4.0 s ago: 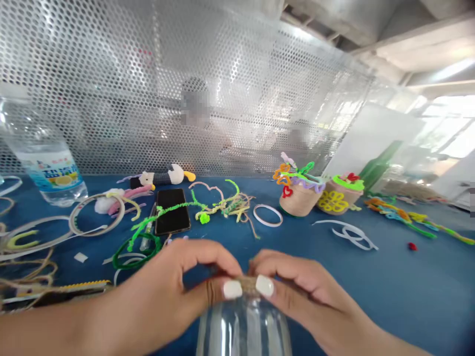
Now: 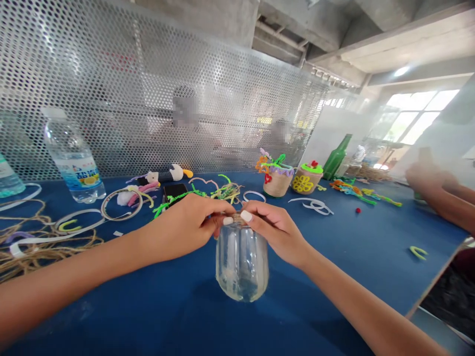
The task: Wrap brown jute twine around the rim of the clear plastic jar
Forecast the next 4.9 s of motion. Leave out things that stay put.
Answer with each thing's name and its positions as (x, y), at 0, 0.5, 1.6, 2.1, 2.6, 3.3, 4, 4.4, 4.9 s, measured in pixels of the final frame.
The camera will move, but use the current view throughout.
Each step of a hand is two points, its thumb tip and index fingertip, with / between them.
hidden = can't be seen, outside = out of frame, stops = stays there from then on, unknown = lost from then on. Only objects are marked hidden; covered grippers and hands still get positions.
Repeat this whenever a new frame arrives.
clear plastic jar: (242, 259) (242, 259) (247, 261) (247, 263) (247, 265) (247, 262) (250, 262) (231, 264) (236, 267)
brown jute twine: (237, 219) (240, 217) (241, 219) (242, 222) (242, 221) (243, 225) (242, 227) (236, 229) (235, 231)
left hand: (218, 216)/(234, 226) (217, 225)/(236, 211) (211, 223)/(233, 216) (221, 230)/(238, 217) (234, 227)/(241, 225) (227, 225)/(238, 240) (231, 231)/(240, 245) (216, 226)/(213, 243) (213, 233)/(225, 239)
right hand: (243, 212)/(245, 229) (244, 213)/(249, 232) (248, 218)/(256, 234) (244, 225)/(267, 234) (245, 225)/(263, 240) (246, 226)/(249, 237) (244, 227)/(248, 241) (246, 224)/(237, 231) (241, 231)/(239, 238)

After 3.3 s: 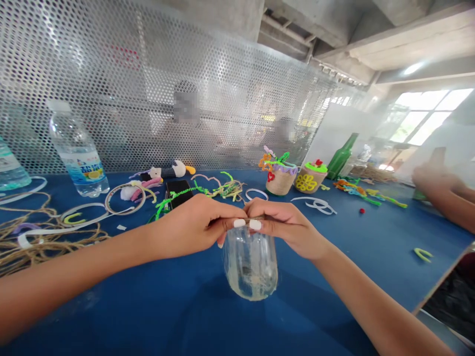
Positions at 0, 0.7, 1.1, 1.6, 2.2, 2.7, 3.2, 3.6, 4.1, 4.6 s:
clear plastic jar: (251, 259) (255, 258) (236, 261) (240, 263) (240, 263) (241, 263) (241, 268) (242, 271) (252, 262) (251, 259)
brown jute twine: (247, 222) (246, 223) (240, 226) (240, 227) (242, 222) (244, 224) (247, 234) (246, 237) (253, 227) (249, 216)
left hand: (231, 222)/(242, 237) (235, 227)/(243, 242) (220, 222)/(217, 239) (217, 229)/(229, 236) (205, 234)/(232, 222) (215, 229)/(235, 220) (231, 224)/(243, 239) (236, 233)/(244, 250) (239, 221)/(254, 225) (230, 225)/(236, 224)
right hand: (251, 223)/(253, 234) (249, 223)/(253, 238) (251, 220)/(242, 228) (246, 228)/(244, 234) (250, 223)/(245, 233) (251, 223)/(251, 234) (256, 228)/(251, 246) (249, 239)/(252, 252) (259, 229)/(251, 215) (255, 220)/(254, 228)

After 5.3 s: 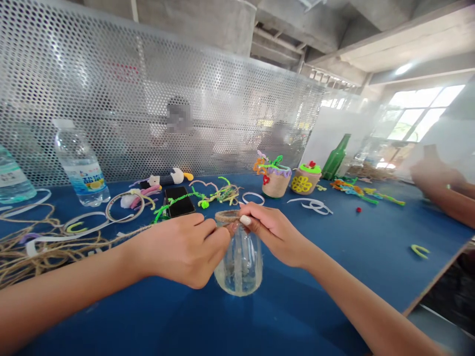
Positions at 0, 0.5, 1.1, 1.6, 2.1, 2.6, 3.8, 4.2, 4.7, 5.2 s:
brown jute twine: (232, 219) (233, 220) (234, 223) (237, 223) (238, 226) (236, 222) (232, 221) (235, 219) (232, 226) (233, 225)
left hand: (222, 244)/(223, 239) (222, 239)/(217, 242) (215, 222)/(239, 196) (223, 223)/(234, 226) (221, 226)/(226, 231) (225, 224)/(238, 227) (214, 220)/(222, 233) (216, 225)/(226, 231) (210, 223)/(228, 233) (214, 224)/(226, 235)
right hand: (241, 217)/(240, 228) (246, 213)/(245, 230) (243, 220)/(239, 231) (238, 226)/(239, 231) (245, 226)/(248, 235) (242, 224)/(243, 229) (241, 218)/(235, 226) (244, 218)/(233, 215) (240, 224)/(246, 221) (244, 224)/(248, 222)

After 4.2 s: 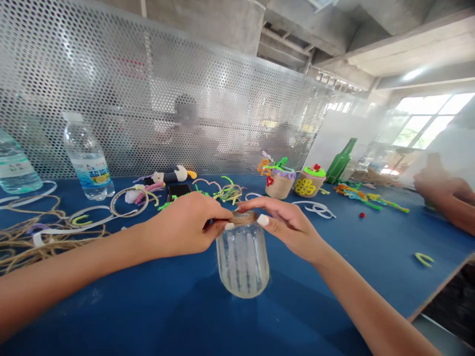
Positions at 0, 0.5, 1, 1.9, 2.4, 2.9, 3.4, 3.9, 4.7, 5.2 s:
clear plastic jar: (243, 256) (247, 256) (249, 255) (251, 259) (250, 257) (253, 258) (254, 259) (253, 255) stops
brown jute twine: (243, 219) (239, 225) (240, 225) (245, 234) (243, 227) (243, 228) (247, 231) (248, 223) stops
left hand: (222, 223)/(233, 230) (217, 221)/(234, 232) (221, 222)/(232, 234) (230, 246)/(230, 244) (222, 231)/(225, 244) (223, 232)/(235, 235) (238, 233)/(237, 246) (233, 225)/(232, 227) (227, 235)/(234, 231) (230, 236)/(229, 233)
right hand: (252, 218)/(241, 214) (248, 224)/(253, 221) (252, 224)/(255, 222) (256, 240)/(244, 221) (251, 233)/(240, 222) (254, 222)/(249, 230) (252, 226)/(249, 234) (255, 221)/(240, 223) (258, 224)/(245, 219) (257, 223)/(247, 222)

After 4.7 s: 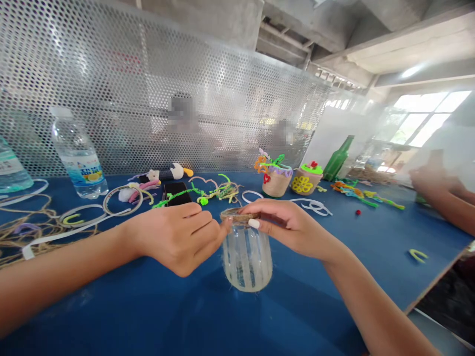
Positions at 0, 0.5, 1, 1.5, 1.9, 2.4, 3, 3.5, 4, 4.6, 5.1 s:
clear plastic jar: (246, 252) (246, 253) (247, 255) (248, 253) (236, 271) (199, 350) (210, 346) outside (234, 352) (243, 352) (246, 342)
brown jute twine: (239, 219) (237, 220) (241, 225) (244, 224) (241, 226) (203, 279) (188, 275) (212, 282) (216, 275) (216, 282) (219, 276)
left hand: (219, 235)/(226, 230) (222, 235)/(222, 232) (229, 227)/(227, 220) (231, 228)/(232, 232) (234, 232)/(235, 235) (166, 273)/(197, 278) (151, 288)/(193, 258) (153, 307)/(203, 265) (175, 290)/(207, 272) (178, 300)/(212, 272) (185, 291)/(213, 277)
right hand: (250, 222)/(238, 217) (250, 221)/(241, 221) (252, 225)/(248, 229) (254, 225)/(247, 226) (250, 223)/(244, 236) (225, 273)/(218, 289) (194, 293)/(202, 290) (231, 293)/(227, 290) (227, 303)/(219, 277) (229, 301)/(229, 282) (217, 291)/(232, 293)

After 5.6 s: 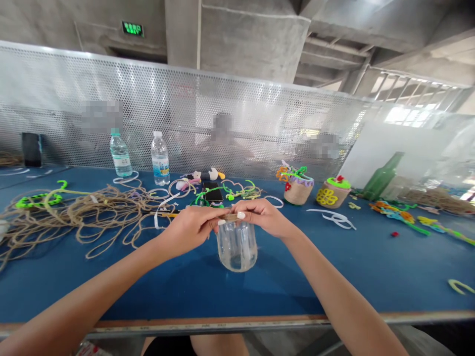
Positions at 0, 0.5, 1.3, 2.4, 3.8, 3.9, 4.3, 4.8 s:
left hand: (215, 218)/(232, 213) (219, 220)/(232, 216) (214, 221)/(233, 215) (218, 225)/(232, 212) stops
right hand: (236, 215)/(234, 222) (230, 220)/(234, 220) (241, 221)/(242, 229) (238, 217)/(244, 224) (240, 217)/(243, 221) (241, 217)/(238, 211) (239, 218)/(228, 213) (238, 218)/(232, 216)

